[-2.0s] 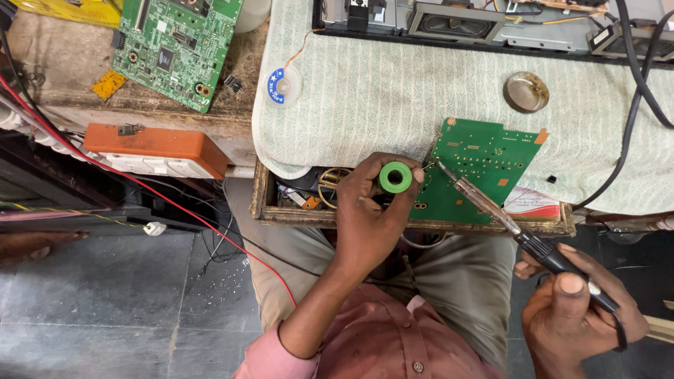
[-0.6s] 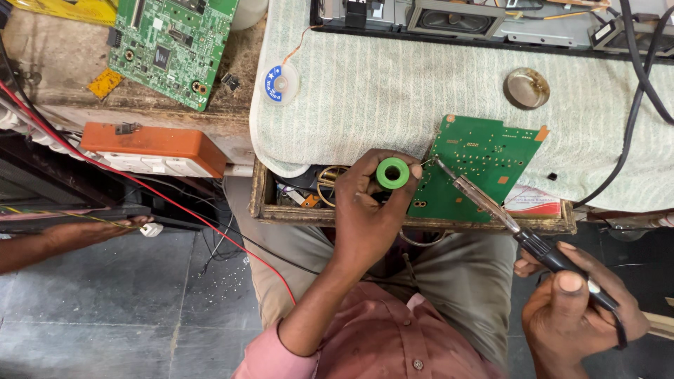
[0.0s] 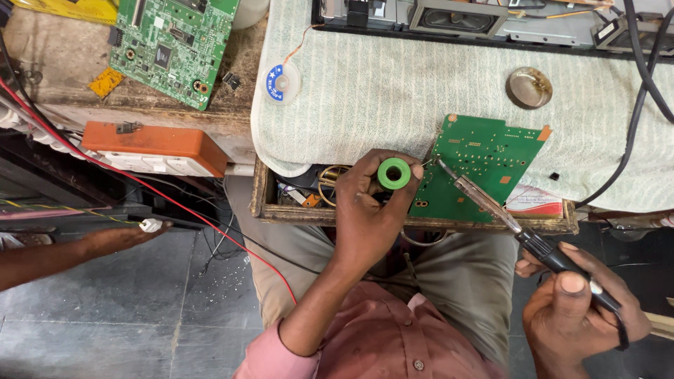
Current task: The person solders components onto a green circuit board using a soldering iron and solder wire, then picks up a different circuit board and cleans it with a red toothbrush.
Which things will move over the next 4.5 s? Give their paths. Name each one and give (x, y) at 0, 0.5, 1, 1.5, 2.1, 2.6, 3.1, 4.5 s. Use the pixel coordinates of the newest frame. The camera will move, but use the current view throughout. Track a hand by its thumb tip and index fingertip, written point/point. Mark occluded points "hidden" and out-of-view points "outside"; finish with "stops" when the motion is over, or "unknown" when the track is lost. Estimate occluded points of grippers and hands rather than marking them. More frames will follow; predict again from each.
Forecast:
soldering iron with black handle: (524, 237) (528, 237) (522, 236) (519, 241) stops
green solder wire spool: (394, 174) (392, 173) (399, 173) (401, 172) (401, 171) (401, 170) (401, 170) (384, 188)
left hand: (419, 171)/(416, 168) (417, 170)/(416, 165) (424, 171)/(421, 166) (423, 171)/(421, 167) (423, 170)/(421, 166) (424, 169)/(422, 163) (426, 169)/(421, 164) (425, 183)/(395, 189)
right hand: (568, 275)/(599, 267) (572, 274)/(601, 265) (564, 275)/(602, 273) (556, 283)/(555, 260) (558, 281)/(556, 265) (550, 288)/(556, 271) (546, 283)/(552, 266) (556, 281)/(555, 259)

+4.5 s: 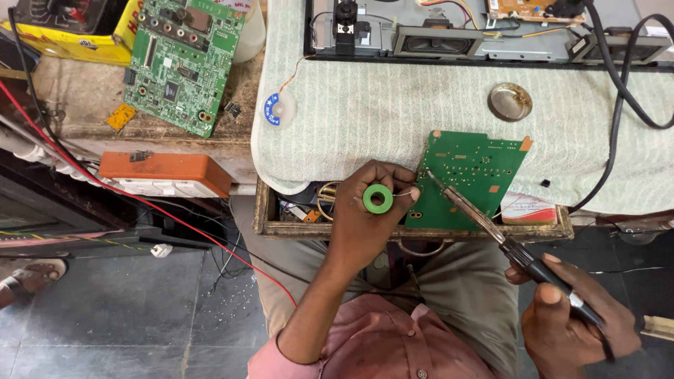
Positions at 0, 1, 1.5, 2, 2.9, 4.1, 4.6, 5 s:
right hand: (546, 283)/(549, 262) (551, 285)/(549, 260) (552, 277)/(550, 259) (553, 276)/(552, 258) (554, 275)/(551, 259) (556, 268)/(547, 261) (556, 274)/(566, 262) (564, 288)/(588, 269)

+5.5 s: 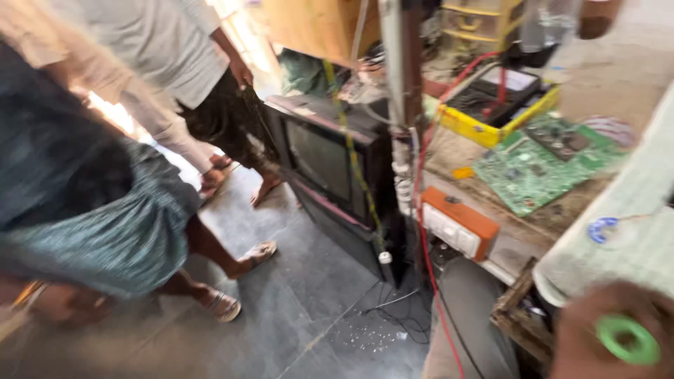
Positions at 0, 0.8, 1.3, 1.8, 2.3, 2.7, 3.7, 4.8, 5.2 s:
soldering iron with black handle: hidden hidden (661, 367) (656, 366) outside outside outside outside outside
green solder wire spool: (627, 339) (512, 327) (593, 370) (564, 341) (543, 277) (516, 219) (528, 218) (526, 229) (526, 228)
green circuit board with copper pads: (659, 265) (659, 265) (659, 265) (659, 265) (669, 271) (628, 273) (617, 255) (610, 255) (609, 255)
left hand: (666, 335)/(638, 313) (541, 348)/(528, 336) outside/(612, 361) (601, 369)/(583, 336) (571, 287)/(560, 266) (567, 233)/(555, 226) (585, 239)/(572, 196) (587, 243)/(576, 215) (583, 243)/(576, 214)
right hand: (561, 260)/(563, 249) (493, 309)/(484, 305) outside outside outside (634, 310)/outside outside outside outside

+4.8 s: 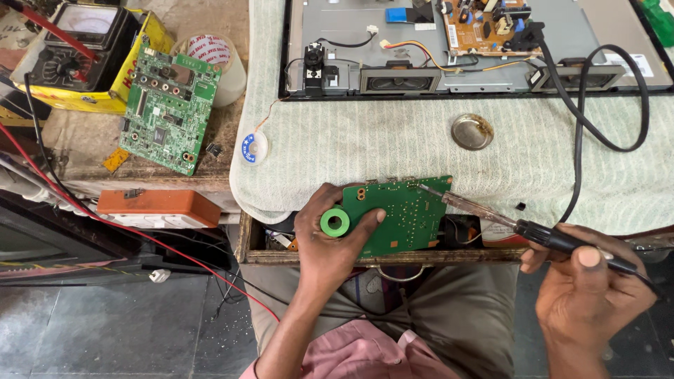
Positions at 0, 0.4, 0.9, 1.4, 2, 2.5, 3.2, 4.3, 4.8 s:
soldering iron with black handle: (526, 228) (525, 229) (524, 229) (532, 235) (514, 230) (513, 232) (513, 233) (514, 229) (523, 208)
right hand: (583, 246)/(557, 235) (585, 249)/(557, 239) (582, 253)/(558, 239) (591, 259)/(565, 247) (571, 249)/(547, 239) (572, 252)/(548, 241) (573, 251)/(550, 242) (570, 251)/(550, 240) (591, 224)/(567, 217)

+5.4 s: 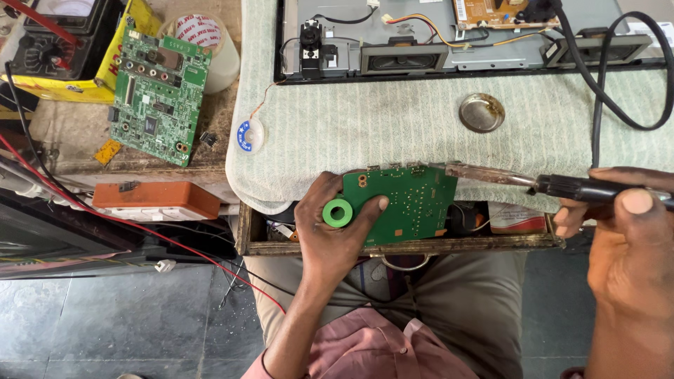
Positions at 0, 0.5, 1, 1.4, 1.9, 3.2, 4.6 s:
soldering iron with black handle: (548, 185) (535, 191) (544, 190) (547, 197) (540, 198) (530, 240) (514, 248)
green solder wire spool: (337, 213) (336, 214) (338, 214) (340, 212) (339, 212) (354, 220) (366, 230)
green circuit board with copper pads: (399, 204) (398, 205) (399, 204) (402, 203) (401, 203) (417, 201) (429, 208)
left hand: (385, 201)/(365, 189) (384, 200)/(364, 190) (385, 200)/(365, 188) (386, 200)/(367, 188) (386, 199)/(368, 185) (395, 204)/(372, 217) (405, 214)/(391, 222)
right hand: (622, 199)/(593, 195) (612, 201)/(583, 194) (623, 206)/(590, 200) (627, 212)/(598, 210) (610, 210)/(584, 206) (586, 263)/(558, 249) (558, 277)/(545, 255)

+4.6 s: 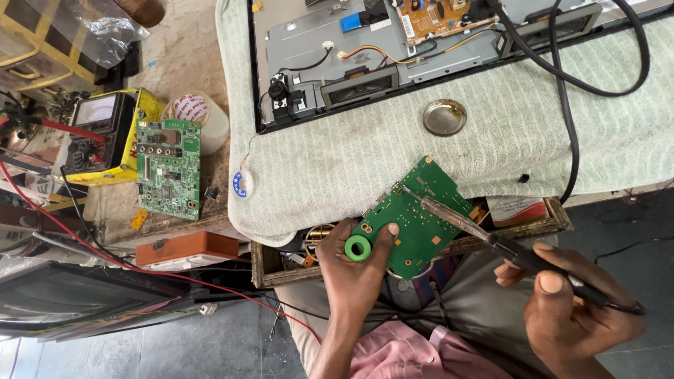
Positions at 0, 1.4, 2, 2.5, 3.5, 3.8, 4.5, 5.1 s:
soldering iron with black handle: (500, 244) (502, 244) (497, 246) (495, 246) (495, 247) (496, 247) (499, 241) (505, 227)
right hand: (545, 269)/(539, 246) (548, 275)/(546, 245) (539, 273)/(538, 246) (541, 274)/(540, 248) (541, 274)/(539, 251) (544, 276)/(540, 253) (549, 260)/(537, 244) (559, 243)/(540, 233)

